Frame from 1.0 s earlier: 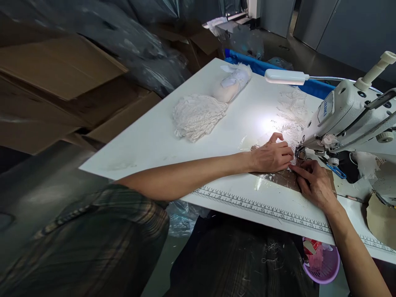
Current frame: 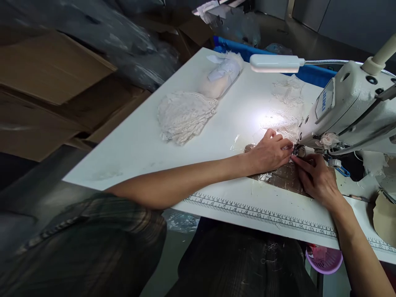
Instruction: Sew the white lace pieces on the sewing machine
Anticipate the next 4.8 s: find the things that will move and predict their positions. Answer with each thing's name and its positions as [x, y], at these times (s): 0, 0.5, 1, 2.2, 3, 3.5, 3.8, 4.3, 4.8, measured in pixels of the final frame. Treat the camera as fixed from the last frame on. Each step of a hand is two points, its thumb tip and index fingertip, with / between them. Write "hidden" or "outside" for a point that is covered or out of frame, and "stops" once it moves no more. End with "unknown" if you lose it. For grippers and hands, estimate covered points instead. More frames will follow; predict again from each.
white lace piece: [286, 135] [288, 135] [287, 138] [287, 133] [280, 126] [279, 125] [280, 124] [284, 144] [286, 138]
blue thread snips: [341, 170] [341, 170] [341, 170] [334, 170] [297, 154] [296, 153] [295, 152] [317, 161] [343, 172]
left hand: [291, 153]/[290, 151] [287, 156]/[287, 156] [292, 152]/[290, 154] [291, 156]/[294, 157] [290, 153]/[298, 136] [286, 151]/[299, 134] [289, 152]/[298, 131] [287, 150]/[288, 146] [290, 148]/[289, 150]
right hand: [300, 169]/[292, 157] [311, 164]/[306, 159] [309, 168]/[304, 161] [329, 171]/[327, 172] [296, 155]/[302, 157] [295, 154]/[299, 155] [294, 151]/[298, 153] [311, 179]/[308, 177] [305, 166]/[297, 158]

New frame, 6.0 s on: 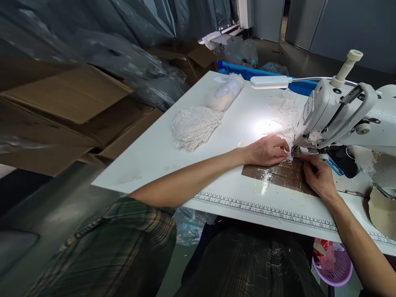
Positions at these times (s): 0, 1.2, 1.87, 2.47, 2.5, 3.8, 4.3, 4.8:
white lace piece: [282, 140] [280, 135] [279, 134] [279, 131] [279, 130] [284, 134] stops
left hand: [285, 156]/[284, 159] [282, 163]/[283, 163] [282, 164]/[287, 156] [284, 154]/[291, 148] [284, 153]/[292, 148] [205, 120]/[206, 114] [206, 115]/[211, 117] [223, 120]/[228, 122]
right hand: [304, 163]/[297, 157] [295, 169]/[288, 160] [303, 156]/[298, 162] [308, 165]/[306, 161] [308, 166]/[306, 161] [301, 173]/[301, 164] [304, 171]/[300, 165] [299, 175]/[295, 170]

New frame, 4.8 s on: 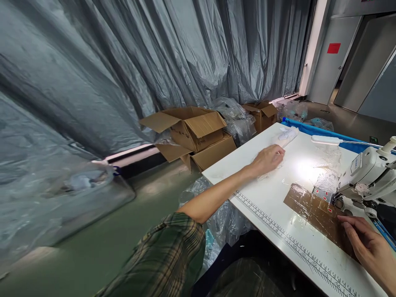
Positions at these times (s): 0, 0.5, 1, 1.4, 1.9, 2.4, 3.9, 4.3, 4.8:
white lace piece: [271, 165] [310, 225] [308, 211] [310, 208] [314, 210] [309, 204] [312, 206] stops
left hand: [283, 156]/[284, 158] [328, 211]/[341, 207] [323, 201]/[329, 191] [323, 205]/[322, 201] [325, 215]/[328, 208] [323, 213]/[328, 212] [322, 208]/[322, 212] [321, 210]/[321, 215] [320, 213]/[322, 214]
right hand: [341, 223]/[335, 218] [327, 223]/[317, 218] [329, 214]/[329, 221] [333, 210]/[333, 212] [333, 210]/[333, 210] [330, 216]/[323, 214] [335, 222]/[323, 209] [346, 217]/[336, 207] [345, 219]/[333, 209]

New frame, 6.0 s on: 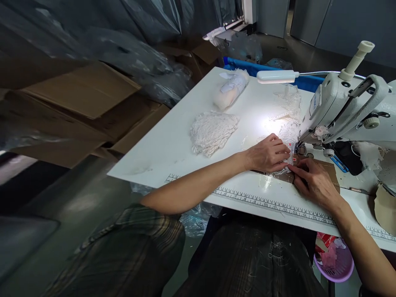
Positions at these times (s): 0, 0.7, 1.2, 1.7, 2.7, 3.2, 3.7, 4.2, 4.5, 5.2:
white lace piece: [280, 159] [282, 157] [284, 149] [284, 146] [284, 137] [284, 134] stops
left hand: [288, 162]/[286, 159] [289, 162]/[287, 161] [289, 158]/[294, 157] [290, 158]/[294, 156] [290, 155]/[295, 153] [292, 150]/[293, 146] [290, 153]/[290, 155] [290, 157]/[290, 158] stops
right hand: [296, 175]/[287, 166] [295, 176]/[287, 165] [297, 173]/[289, 162] [296, 172]/[289, 162] [296, 169]/[290, 160] [301, 164]/[294, 153] [312, 156]/[310, 157] [306, 162]/[298, 155] [304, 164]/[295, 156] [304, 164]/[294, 156]

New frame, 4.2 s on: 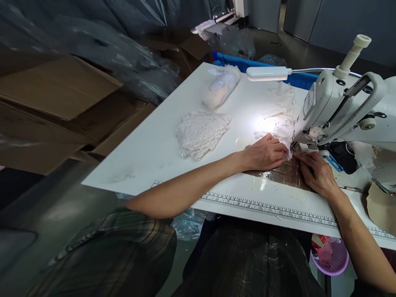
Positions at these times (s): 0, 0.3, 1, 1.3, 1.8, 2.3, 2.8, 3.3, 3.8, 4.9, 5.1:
white lace piece: [278, 134] [278, 133] [278, 133] [278, 132] [278, 129] [276, 126] [276, 125] [276, 125] [276, 126] [282, 123] [282, 123]
left hand: [285, 157]/[286, 158] [285, 157]/[287, 157] [286, 158]/[285, 159] [286, 157]/[285, 158] [284, 159]/[284, 158] [284, 159]/[287, 152] [286, 158]/[288, 150] [286, 159]/[288, 149] [286, 160]/[290, 144] [225, 124]/[224, 114] [205, 129]/[201, 129]
right hand: [301, 162]/[293, 155] [300, 164]/[290, 156] [300, 164]/[289, 156] [297, 165]/[287, 157] [295, 164]/[288, 156] [296, 164]/[291, 157] [308, 148]/[303, 159] [308, 148]/[304, 159] [309, 161]/[309, 156] [301, 168]/[300, 159] [301, 167]/[300, 160]

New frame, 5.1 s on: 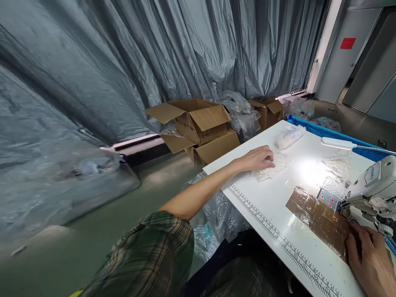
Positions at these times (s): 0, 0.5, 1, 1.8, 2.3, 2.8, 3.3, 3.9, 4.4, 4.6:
white lace piece: [270, 166] [301, 207] [303, 210] [304, 248] [322, 245] [322, 229] [325, 237] [313, 216] [312, 220] [315, 218]
left hand: [274, 163]/[270, 161] [305, 183]/[302, 186] [304, 191]/[301, 193] [329, 228]/[333, 231] [269, 179]/[271, 168] [275, 173]/[275, 168] [331, 214]/[342, 207] [325, 218]/[331, 221] [331, 217]/[329, 218] [330, 216]/[326, 213]
right hand: [348, 233]/[347, 224] [349, 230]/[347, 221] [350, 232]/[347, 223] [324, 244]/[313, 224] [330, 226]/[322, 226] [338, 219]/[327, 215] [341, 223]/[327, 217] [351, 219]/[347, 218] [333, 223]/[331, 227] [332, 224]/[333, 235]

